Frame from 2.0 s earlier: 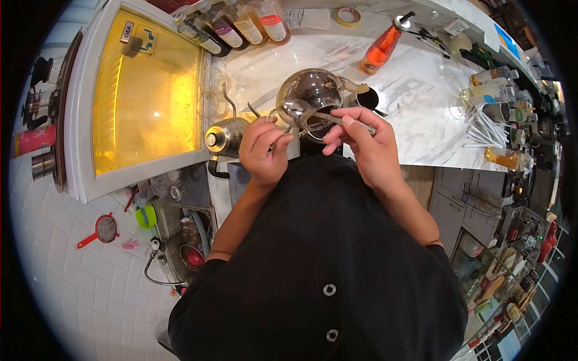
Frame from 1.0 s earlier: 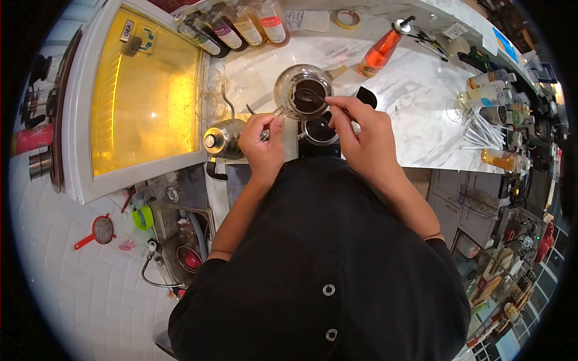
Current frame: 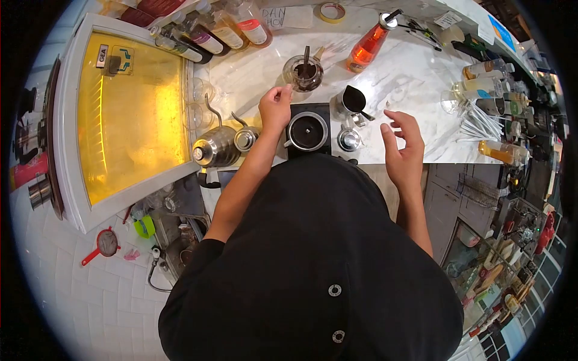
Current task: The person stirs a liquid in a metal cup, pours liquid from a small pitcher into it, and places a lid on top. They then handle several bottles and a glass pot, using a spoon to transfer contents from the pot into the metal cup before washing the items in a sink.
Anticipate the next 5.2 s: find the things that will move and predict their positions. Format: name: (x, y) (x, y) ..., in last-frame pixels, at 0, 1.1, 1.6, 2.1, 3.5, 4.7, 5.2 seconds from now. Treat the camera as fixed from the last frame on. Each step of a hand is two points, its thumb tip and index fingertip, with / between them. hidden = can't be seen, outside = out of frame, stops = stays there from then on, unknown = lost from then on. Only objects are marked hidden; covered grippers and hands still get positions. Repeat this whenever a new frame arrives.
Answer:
long metal spoon: (363, 113) (361, 112) (360, 143) (301, 159) (299, 149) (302, 147) (308, 140)
left hand: (287, 83)/(289, 91) (288, 82)/(275, 76) (280, 145)/(275, 133) (289, 145)/(287, 137) (290, 144)/(289, 142) (291, 144)/(288, 143) (288, 138)/(286, 136)
right hand: (384, 126)/(387, 108) (362, 112)/(362, 106) (380, 159)/(377, 148) (315, 170)/(308, 161) (315, 162)/(310, 152) (313, 159)/(311, 150) (321, 153)/(318, 143)

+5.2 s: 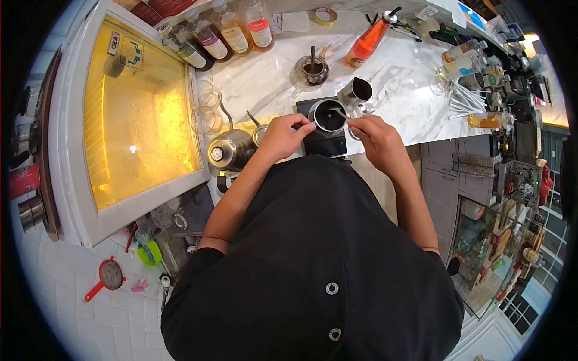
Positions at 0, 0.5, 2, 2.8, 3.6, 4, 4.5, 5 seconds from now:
long metal spoon: (345, 116) (340, 123) (340, 126) (346, 120) (348, 120) (348, 125) (349, 126) (392, 107)
left hand: (314, 126)/(309, 126) (313, 126)/(308, 124) (310, 127)/(307, 123) (310, 127)/(306, 124) (310, 127)/(306, 124) (310, 127)/(306, 124) (311, 127)/(307, 122) (307, 137)/(296, 123)
right hand: (355, 129)/(352, 121) (349, 136)/(346, 128) (355, 139)/(348, 131) (358, 135)/(353, 128) (362, 136)/(357, 127) (363, 139)/(357, 131) (362, 141)/(357, 135) (418, 121)/(409, 113)

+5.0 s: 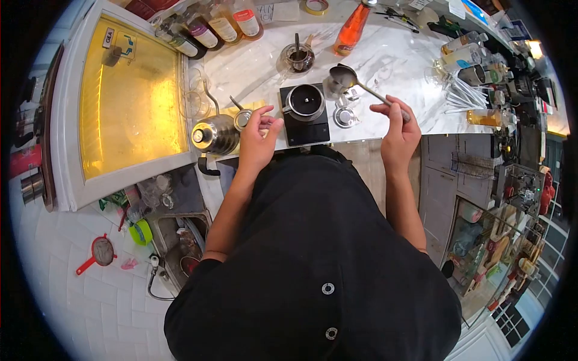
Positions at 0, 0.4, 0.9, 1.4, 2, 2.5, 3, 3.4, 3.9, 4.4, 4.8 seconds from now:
long metal spoon: (368, 90) (355, 83) (357, 82) (357, 82) (357, 82) (357, 82) (357, 82) hidden hidden hidden hidden
small steel gooseneck kettle: (244, 121) (244, 121) (244, 121) (244, 121) (250, 122) (291, 155) (337, 119) (333, 111) (335, 116) (336, 109) (332, 103)
small steel kettle lid: (243, 121) (243, 121) (243, 121) (243, 121) (250, 119) (292, 154) (328, 118) (320, 113) (322, 117) (323, 111) (318, 106)
left hand: (281, 120)/(272, 107) (298, 128)/(290, 117) (279, 155)/(272, 146) (243, 172)/(238, 163) (232, 181)/(230, 171) (243, 177)/(241, 167) (253, 175)/(252, 164) (253, 178)/(251, 167) (252, 175)/(251, 165) stops
right hand: (394, 104)/(385, 96) (360, 85)/(359, 80) (364, 100)/(372, 82) (279, 138)/(278, 135) (253, 124)/(255, 141) (305, 156)/(307, 169) (338, 123)/(358, 129) (331, 114)/(353, 121) (335, 119)/(355, 121) (334, 111)/(355, 114) (329, 107)/(352, 111)

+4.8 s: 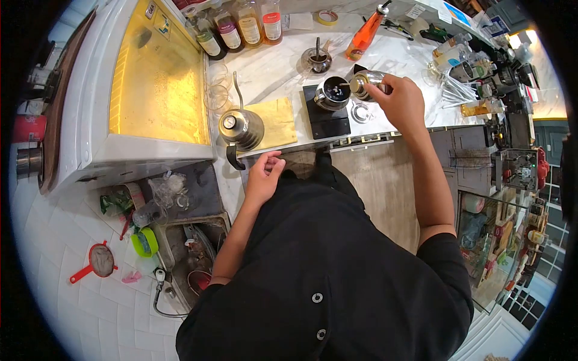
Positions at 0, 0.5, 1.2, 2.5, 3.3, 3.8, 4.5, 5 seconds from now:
small steel gooseneck kettle: (368, 85) (363, 85) (369, 88) (359, 81) (357, 77) (365, 85) (335, 130) (279, 105)
small steel kettle lid: (358, 86) (353, 86) (360, 87) (349, 83) (346, 80) (355, 85) (342, 124) (280, 99)
left hand: (282, 160)/(279, 152) (281, 158)/(279, 151) (280, 157)/(278, 149) (280, 158)/(278, 150) (278, 157)/(275, 150) (273, 158)/(270, 149) (270, 158)/(266, 149) (254, 170)/(250, 162)
right hand: (368, 86)/(384, 91) (363, 87)/(379, 93) (369, 86)/(384, 92) (359, 81)/(374, 78) (356, 78)/(374, 76) (364, 83)/(381, 88) (358, 130)/(355, 147) (291, 111)/(290, 124)

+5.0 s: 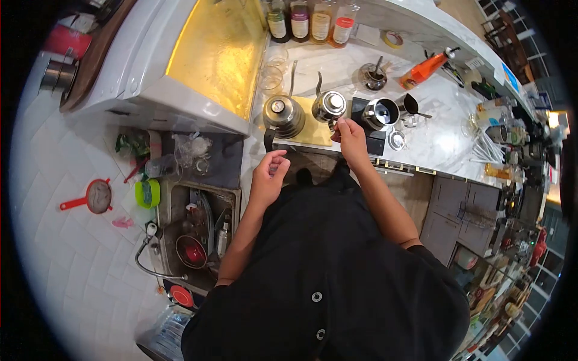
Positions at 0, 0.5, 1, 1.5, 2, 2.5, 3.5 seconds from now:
small steel gooseneck kettle: (330, 106) (310, 133) (300, 178) (225, 207) (197, 214) (220, 195) (218, 195)
small steel kettle lid: (334, 102) (313, 131) (293, 182) (217, 215) (184, 235) (203, 220) (217, 228)
left hand: (287, 160)/(285, 151) (269, 180)/(262, 172) (295, 193)/(283, 175) (223, 217)/(212, 209) (185, 235)/(180, 232) (206, 219)/(199, 217) (213, 225)/(206, 224)
right hand: (339, 117)/(334, 129) (327, 142)/(328, 153) (313, 180)/(317, 182) (232, 213)/(238, 211) (204, 211)/(212, 212) (226, 200)/(229, 204) (221, 198)/(224, 196)

